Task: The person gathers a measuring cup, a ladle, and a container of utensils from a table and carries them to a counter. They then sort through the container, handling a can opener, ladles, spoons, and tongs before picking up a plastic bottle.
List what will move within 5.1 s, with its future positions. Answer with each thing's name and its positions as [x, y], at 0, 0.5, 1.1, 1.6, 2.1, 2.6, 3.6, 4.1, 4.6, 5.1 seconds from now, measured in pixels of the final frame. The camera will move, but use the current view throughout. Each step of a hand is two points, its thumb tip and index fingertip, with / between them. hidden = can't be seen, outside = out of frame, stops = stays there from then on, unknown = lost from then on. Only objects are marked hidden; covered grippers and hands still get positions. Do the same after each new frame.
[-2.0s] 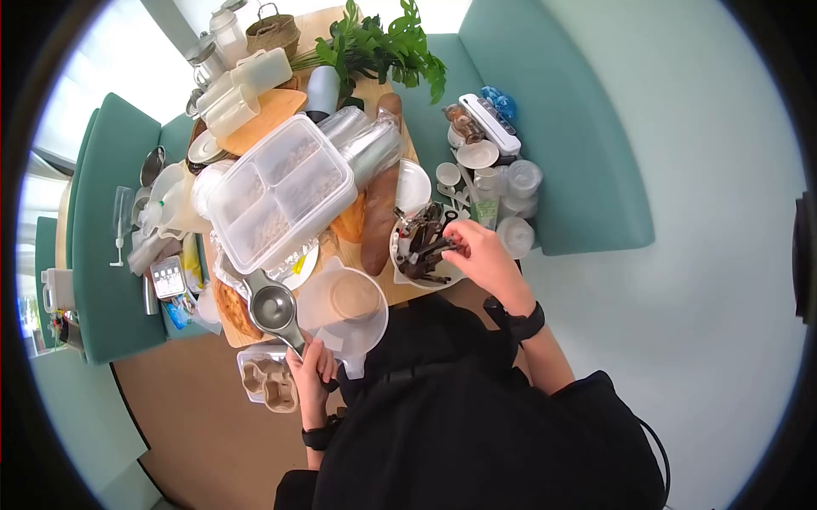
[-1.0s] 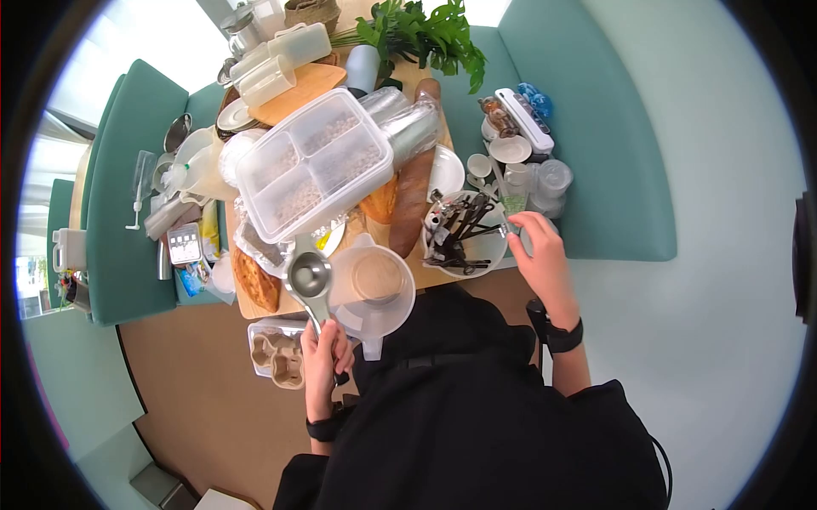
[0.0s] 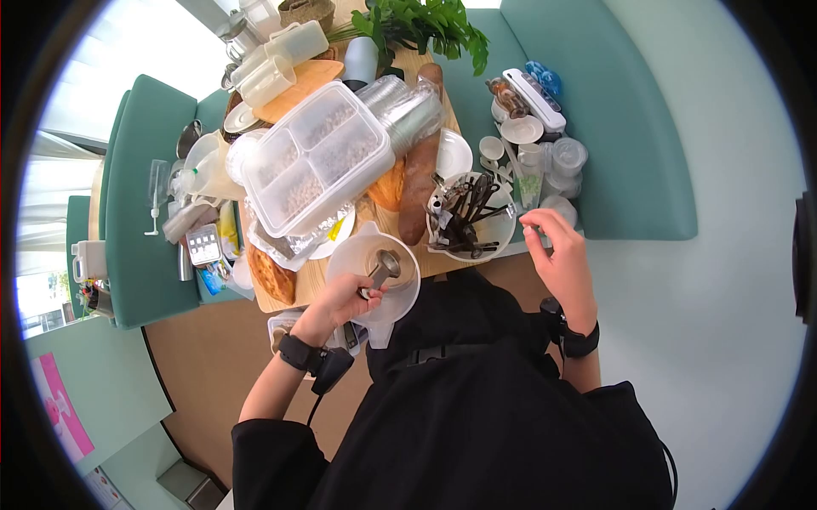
metal citrus squeezer: [382, 272] [379, 265] [383, 271] [384, 274] [375, 277] [348, 295] [314, 275] [333, 278] [305, 290] [309, 291]
large clear plastic pitcher: [374, 277] [374, 277] [374, 277] [374, 277] [374, 277] [366, 293] [340, 268] [356, 279] [310, 294] [310, 297]
small translucent measuring cup: [300, 42] [300, 42] [300, 42] [300, 42] [300, 42] [300, 42] [313, 30] [254, 35] [393, 278] [389, 268]
left hand: [372, 284]/[378, 279] [359, 286]/[357, 257] [370, 291]/[372, 280] [375, 299]/[379, 291] [366, 297]/[365, 271] [325, 309]/[327, 297] [310, 289]/[306, 270] [317, 294]/[312, 277] [273, 301]/[273, 293] [275, 307]/[270, 290]
right hand: [530, 228]/[528, 220] [521, 225]/[519, 218] [521, 228]/[519, 223] [517, 232]/[513, 228] [519, 231]/[517, 225] [318, 28]/[320, 21] [299, 16]/[307, 14] outside/[308, 0] [478, 297]/[458, 292] [432, 294]/[421, 289]

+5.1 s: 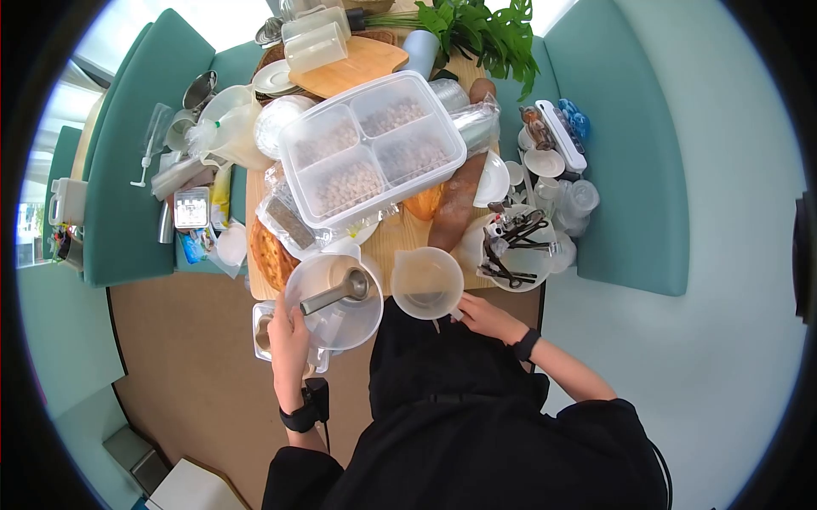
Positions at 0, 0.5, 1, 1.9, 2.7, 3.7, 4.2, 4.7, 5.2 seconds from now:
metal citrus squeezer: [336, 293] [338, 294] [349, 289] [421, 323] [429, 287] [449, 317] [503, 407] [500, 363] [466, 308]
small translucent measuring cup: [426, 282] [420, 280] [422, 281] [422, 281] [430, 290] [438, 308] [490, 395] [493, 357] [458, 301]
plastic pitcher full of utensils: [514, 249] [514, 249] [514, 249] [514, 249] [514, 249] [513, 247] [597, 269] [569, 276] [547, 265]
can opener with white and red handles: [494, 229] [494, 229] [494, 229] [494, 229] [494, 229] [485, 223] [508, 237] [524, 245] [534, 252]
left hand: [294, 306]/[288, 285] [306, 315]/[287, 292] [328, 325]/[336, 297] [361, 367]/[369, 349] [433, 305]/[407, 287] [448, 332]/[425, 300] [511, 416]/[471, 400] [501, 376]/[477, 360] [466, 319]/[443, 303]
right hand: [459, 314]/[449, 307] [445, 303]/[442, 287] [461, 318]/[462, 301] [470, 326]/[472, 316] [461, 310]/[467, 299] [535, 263]/[535, 245] [613, 283]/[602, 272] [585, 288]/[579, 270] [561, 271]/[558, 257]

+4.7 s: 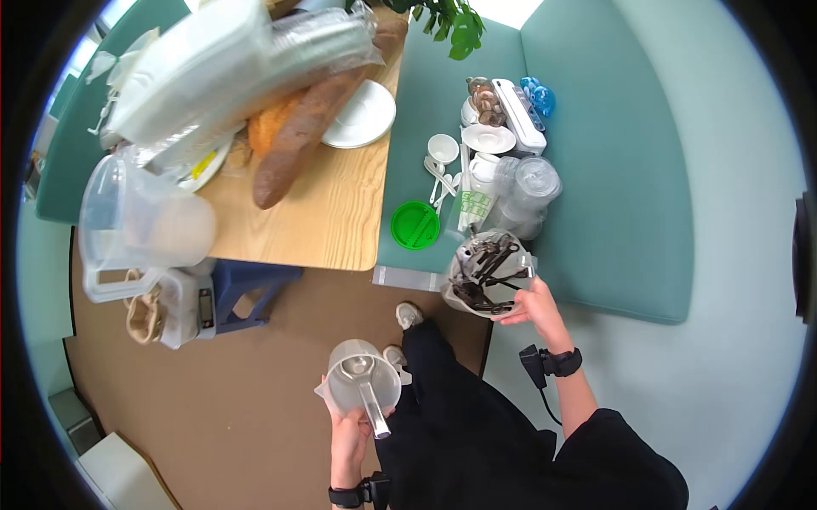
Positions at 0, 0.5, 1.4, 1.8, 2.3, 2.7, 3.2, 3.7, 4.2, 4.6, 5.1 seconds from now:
metal citrus squeezer: [366, 393] [352, 311] [319, 334] [320, 327] [342, 350] [366, 358] [421, 319] [418, 312] [422, 306] stops
small translucent measuring cup: [361, 381] [346, 300] [312, 326] [311, 314] [338, 333] [365, 346] [417, 309] [417, 303] stops
plastic pitcher full of utensils: [490, 273] [463, 260] [430, 305] [435, 310] [447, 316] [455, 320] stops
can opener with white and red handles: [411, 213] [445, 238] [452, 277] [441, 298] [437, 304] [454, 306] stops
left hand: [362, 411]/[333, 379] [346, 324]/[324, 298] [320, 344]/[297, 329] [320, 332]/[298, 318] [346, 361]/[327, 347] [359, 349]/[339, 330] [415, 328]/[411, 298] [414, 319]/[411, 293] [415, 313]/[415, 287] stops
right hand: [519, 298]/[515, 271] [488, 272]/[486, 253] [480, 317]/[474, 293] [479, 314]/[470, 289] [463, 323]/[465, 309] [461, 330]/[465, 323] [476, 326]/[477, 322] [469, 317]/[471, 310] [462, 322]/[463, 318] [471, 316]/[471, 309] [467, 324]/[466, 320]

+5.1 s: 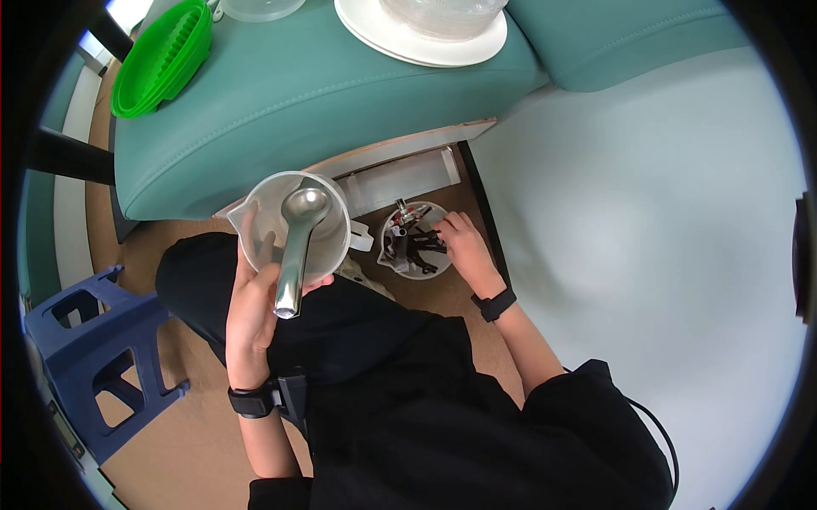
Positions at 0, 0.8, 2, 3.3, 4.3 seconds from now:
perforated steel ladle: hidden [457, 229] [434, 237] [473, 238] [338, 254]
right hand: [446, 237]/[439, 229] [496, 229]/[497, 226] [438, 263]/[438, 259] [530, 260]/[544, 283] [427, 261]/[424, 255]

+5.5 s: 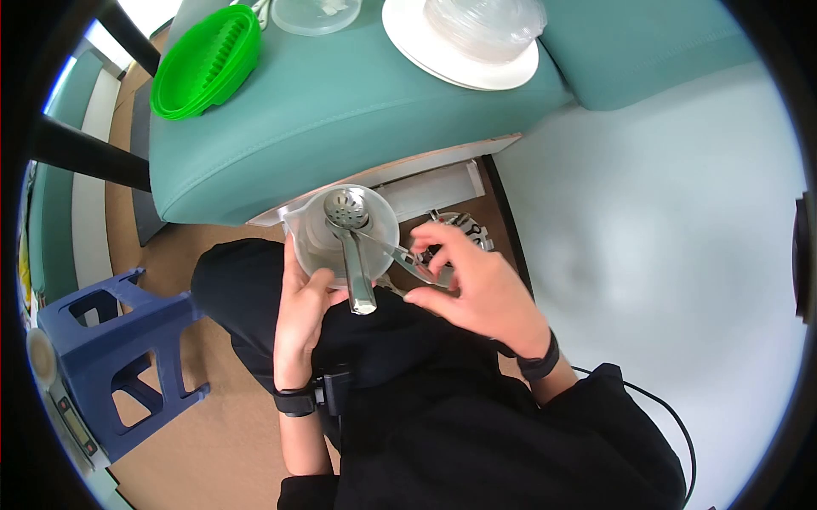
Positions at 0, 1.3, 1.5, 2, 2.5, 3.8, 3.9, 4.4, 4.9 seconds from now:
perforated steel ladle: [387, 249] [406, 243] stops
steel strainer spoon: hidden [462, 249] [470, 250] [487, 253] [488, 250] hidden hidden hidden hidden
right hand: [415, 294]/[421, 238] [468, 255]/[469, 252] [484, 259]/[482, 252] [506, 255]/[512, 258] [515, 238]/[515, 246] [467, 239]/[468, 234] [449, 242]/[454, 238] [438, 239]/[447, 239] [444, 247]/[448, 243]

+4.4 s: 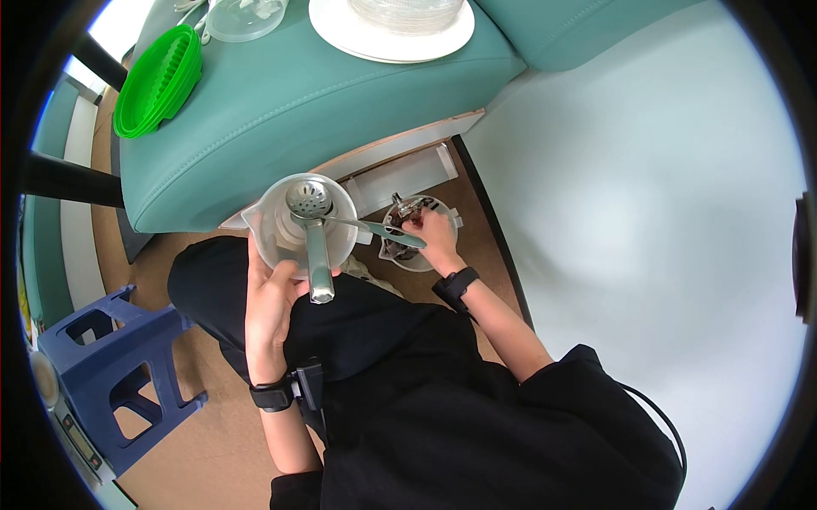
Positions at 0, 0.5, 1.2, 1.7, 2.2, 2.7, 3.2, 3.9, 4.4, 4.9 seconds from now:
can opener with white and red handles: [400, 207] [400, 207] [400, 207] [401, 206] [409, 205] [489, 207] [501, 264] [513, 296] [476, 180] [425, 173]
right hand: [405, 222]/[416, 222] [413, 231]/[417, 226] [424, 227]/[423, 213] [409, 216]/[406, 198] [418, 209]/[421, 189] [516, 194]/[534, 187] [503, 247]/[513, 215] [546, 242]/[498, 205] [491, 169]/[508, 150] [430, 172]/[439, 152]

